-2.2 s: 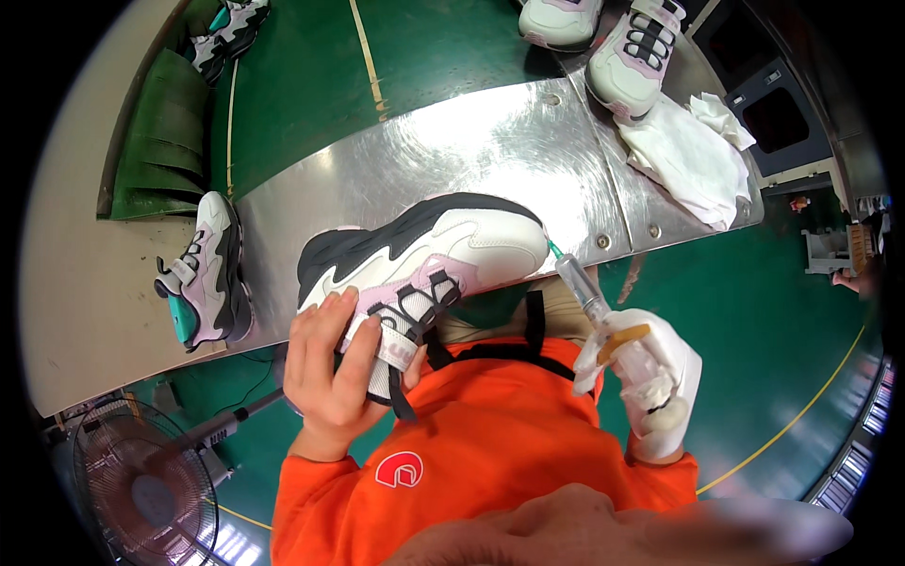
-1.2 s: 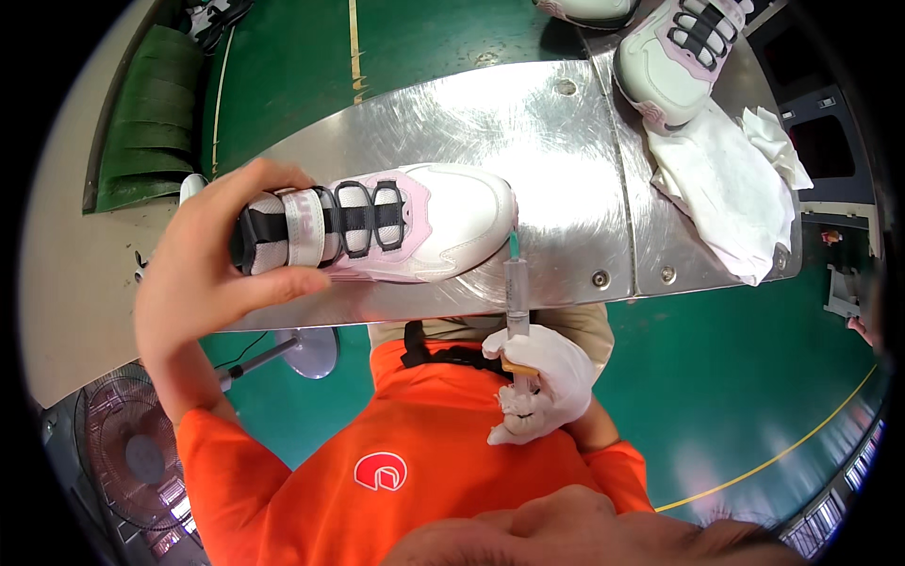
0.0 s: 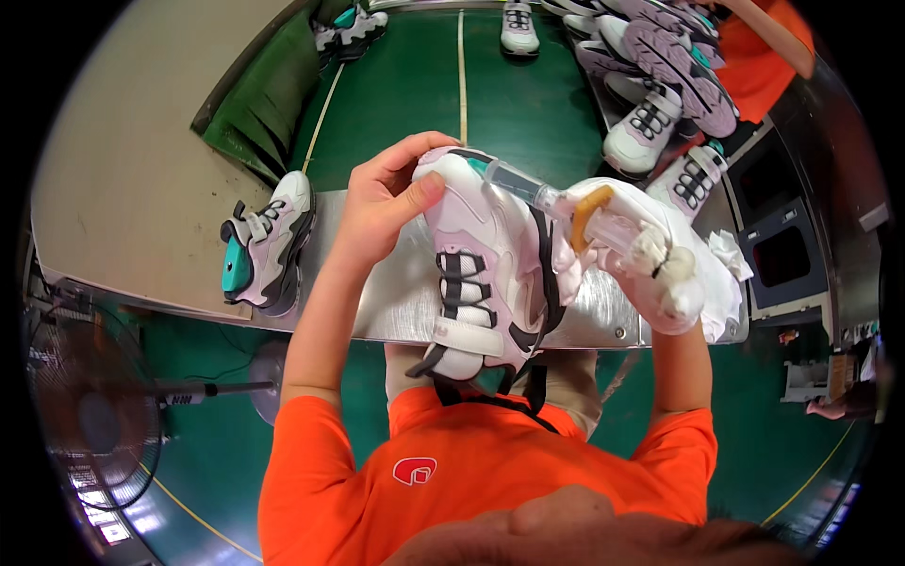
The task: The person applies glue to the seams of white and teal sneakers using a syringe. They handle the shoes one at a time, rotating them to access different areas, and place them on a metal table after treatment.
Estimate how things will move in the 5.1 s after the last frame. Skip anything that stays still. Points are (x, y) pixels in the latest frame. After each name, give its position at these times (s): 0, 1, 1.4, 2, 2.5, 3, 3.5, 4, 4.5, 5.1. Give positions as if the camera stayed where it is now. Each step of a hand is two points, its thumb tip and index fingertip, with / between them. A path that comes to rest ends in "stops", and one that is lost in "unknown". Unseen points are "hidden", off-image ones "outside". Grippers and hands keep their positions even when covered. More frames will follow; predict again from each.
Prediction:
glue syringe with teal tip: (563, 208) (570, 246) (597, 274) (666, 314) (670, 308) (679, 301) (687, 278) (649, 333) (614, 336) (629, 357)
white, lilac and teal sneaker: (488, 269) (466, 248) (470, 253) (405, 37) (496, 24) stops
white, lilac and teal sneaker: (689, 181) (689, 181) (689, 181) (689, 181) (689, 181) (701, 210) (587, 218) (484, 301) (478, 303) (486, 318)
left hand: (447, 184)/(453, 145) (400, 165)/(416, 163) (402, 167)/(419, 165) (362, 45)/(363, 63) (592, 94)/(604, 88) (704, 170)/(724, 187) (533, 200)/(592, 202) (441, 337)/(459, 333) (440, 343)/(460, 338) (446, 353)/(480, 347)
right hand: (662, 317)/(565, 197) (663, 303)/(584, 241) (676, 330)/(613, 271) (612, 335)/(662, 311) (614, 331)/(665, 308) (650, 310)/(679, 291) (677, 286)/(683, 260) (682, 366)/(647, 323) (698, 401)/(615, 341) (687, 424)/(636, 356)

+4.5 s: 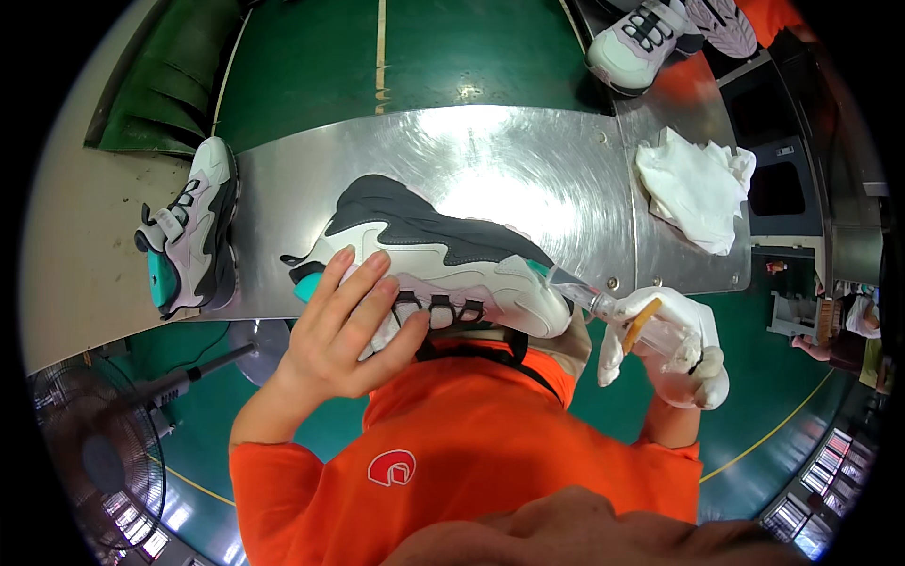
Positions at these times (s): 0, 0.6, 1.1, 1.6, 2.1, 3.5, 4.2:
glue syringe with teal tip: (611, 308) (625, 321) (631, 338) (632, 349) (598, 339) (633, 226) (532, 176)
white, lilac and teal sneaker: (436, 262) (455, 281) (458, 283) (460, 286) (475, 264) (510, 265) (409, 197)
left hand: (394, 319)/(415, 316) (403, 332)/(441, 325) (412, 335)/(440, 324) (409, 338)/(453, 323) (410, 313)/(456, 273) (487, 131)/(493, 71) (320, 100)/(342, 87)
right hand: (709, 411)/(610, 308) (689, 411)/(633, 314) (689, 437)/(621, 330) (686, 446)/(623, 339) (568, 455)/(596, 340) (700, 389)/(632, 231) (659, 277)/(541, 171)

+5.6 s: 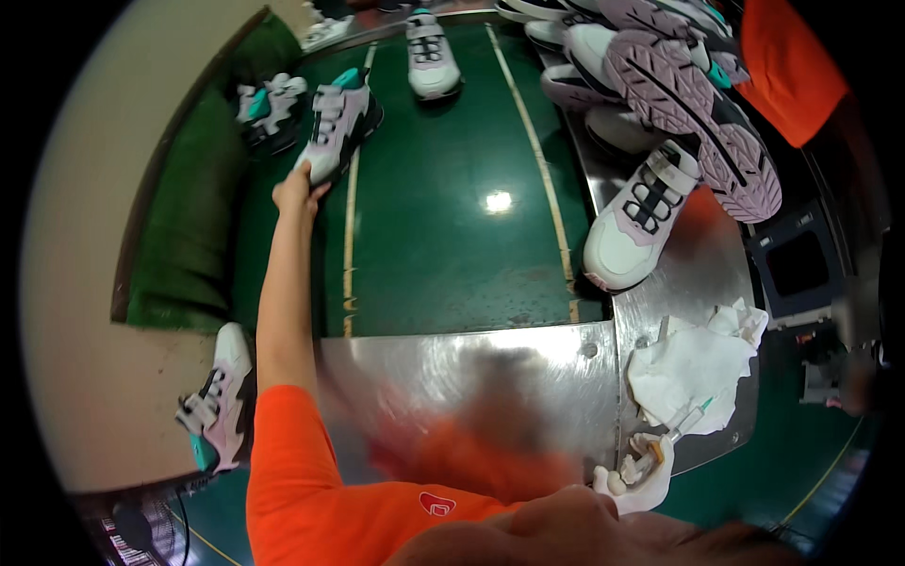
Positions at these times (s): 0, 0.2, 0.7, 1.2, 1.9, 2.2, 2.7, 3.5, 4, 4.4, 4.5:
glue syringe with teal tip: (667, 436) (670, 449) (661, 423) (653, 416) (660, 406) (667, 402) (668, 408) (669, 424) (597, 515) (515, 482) (494, 483)
white, lilac and teal sneaker: (337, 127) (402, 72) (428, 55) (428, 55) (428, 55) (428, 55) (428, 55) (428, 55) hidden hidden hidden
white, lilac and teal sneaker: (682, 113) (682, 113) (705, 127) (498, 197) (428, 409) (435, 385) (392, 468) (377, 470) (419, 465) (407, 463) (401, 463)
left hand: (308, 159)/(307, 167) (394, 96)/(390, 110) (632, 95)/(718, 74) (411, 258)/(424, 171) (437, 335)/(419, 275) (452, 340)/(442, 287) (389, 373)/(365, 314) (363, 496)/(373, 498) (388, 522)/(396, 518) (381, 521)/(395, 523) (381, 522)/(396, 526)
right hand: (599, 466)/(657, 438) (596, 476)/(652, 445) (590, 456)/(651, 431) (590, 447)/(652, 411) (621, 421)/(670, 387) (616, 424)/(668, 389) (621, 425)/(676, 394) (629, 459)/(677, 396) outside/(608, 500) (623, 562)/(527, 480) (612, 565)/(508, 483)

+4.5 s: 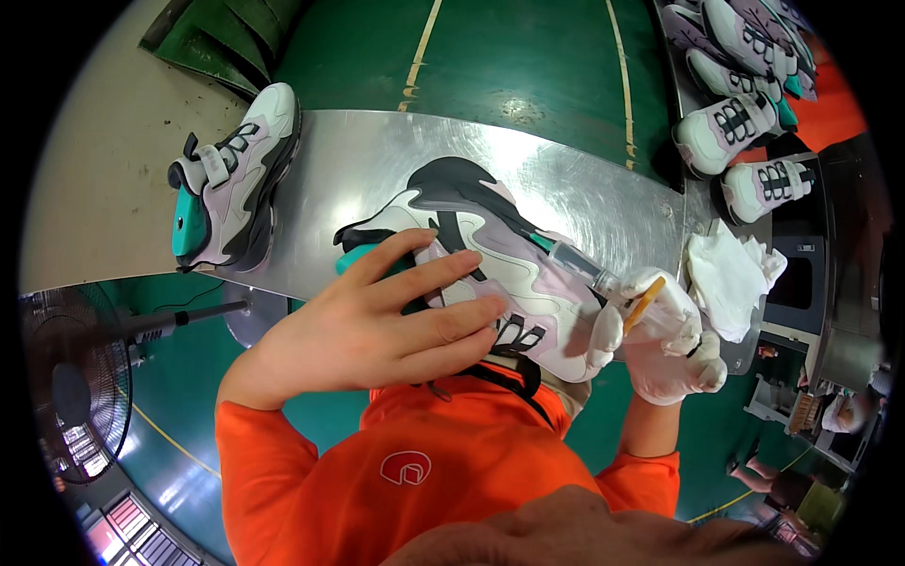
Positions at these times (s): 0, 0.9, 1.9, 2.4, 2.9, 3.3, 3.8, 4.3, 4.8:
glue syringe with teal tip: (608, 284) (609, 287) (655, 342) (660, 355) (655, 379) (654, 388) (624, 372) (585, 356) (585, 350)
white, lilac and teal sneaker: (474, 262) (477, 260) (520, 277) (523, 297) (524, 304) (530, 312) (576, 301) (578, 264) (586, 276)
left hand: (443, 331)/(476, 332) (444, 335)/(480, 332) (452, 346)/(476, 305) (446, 380)/(489, 352) (453, 388)/(485, 361) (448, 389)/(490, 362) (475, 360)/(524, 309) (503, 299)/(529, 218) (618, 282)/(605, 239)
right hand: (724, 389)/(618, 289) (712, 383)/(623, 285) (726, 429)/(657, 337) (708, 431)/(655, 351) (695, 462)/(640, 370) (689, 473)/(635, 379) (583, 478)/(620, 380) (540, 439)/(582, 370) (539, 436)/(573, 364)

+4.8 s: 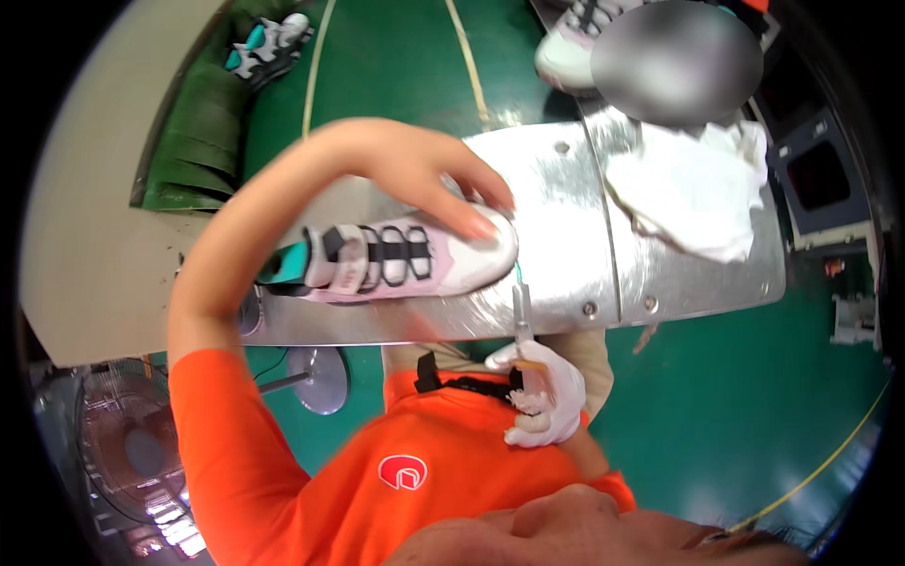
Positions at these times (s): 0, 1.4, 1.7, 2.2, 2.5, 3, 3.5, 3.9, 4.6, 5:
glue syringe with teal tip: (525, 333) (393, 190) (529, 141) (696, 269) (698, 299) (672, 252) (694, 238) (588, 256) (481, 248) (490, 251)
white, lilac and teal sneaker: (393, 258) (336, 253) (333, 233) (325, 37) outside outside outside hidden hidden hidden
white, lilac and teal sneaker: (580, 42) (580, 42) (580, 42) (580, 42) (580, 42) (582, 30) (400, 255) (403, 278) stops
left hand: (483, 249)/(501, 211) (286, 187)/(310, 150) (295, 159)/(325, 131) (304, 74)/(308, 85) outside/(426, 4) (582, 6)/(605, 11) (342, 295)/(361, 272) (358, 325)/(361, 316) stops
right hand: (494, 434)/(513, 351) (510, 287)/(413, 187) (600, 232)/(562, 147) (626, 292)/(688, 268) (621, 322)/(685, 296) (619, 304)/(667, 250) (664, 292)/(694, 221) (656, 344)/(613, 269) (613, 326)/(504, 246) (588, 316)/(528, 239)

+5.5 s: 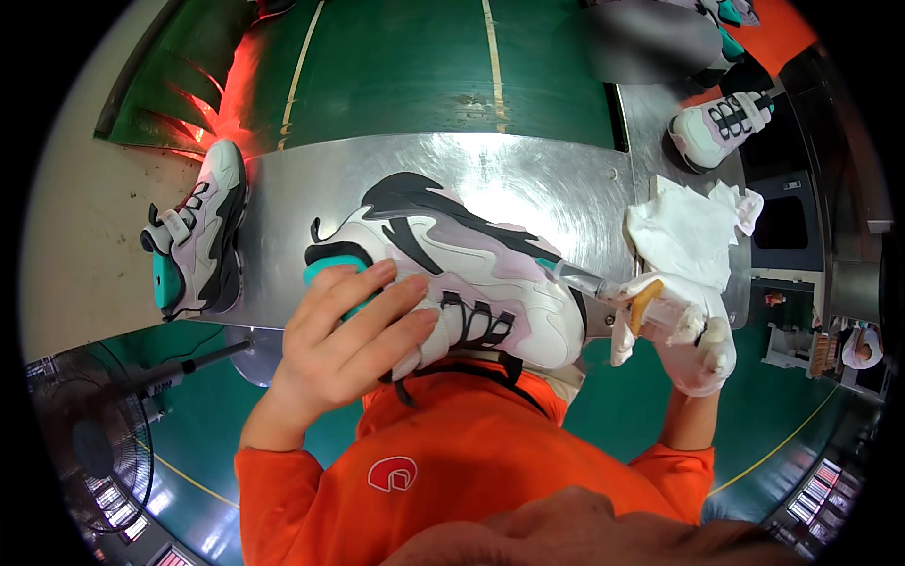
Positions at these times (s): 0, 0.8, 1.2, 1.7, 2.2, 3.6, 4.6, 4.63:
glue syringe with teal tip: (611, 291) (643, 329) (646, 351) (638, 367) (593, 343) (532, 203) (681, 221) (671, 243)
white, lilac and teal sneaker: (452, 276) (480, 293) (490, 292) (498, 287) (527, 257) (441, 267) (434, 212) (429, 209)
left hand: (403, 320)/(420, 313) (455, 367)/(450, 348) (459, 363)/(458, 345) (465, 364)/(465, 341) (465, 288)/(488, 230) (366, 166)/(389, 90) (330, 223)/(319, 212) (339, 240)/(319, 216)
right hand: (712, 364)/(646, 283) (703, 401)/(647, 323) (698, 427)/(635, 342) (658, 454)/(628, 361) (553, 436)/(589, 357) (681, 389)/(539, 171) (693, 325)/(690, 220) (670, 328)/(681, 231)

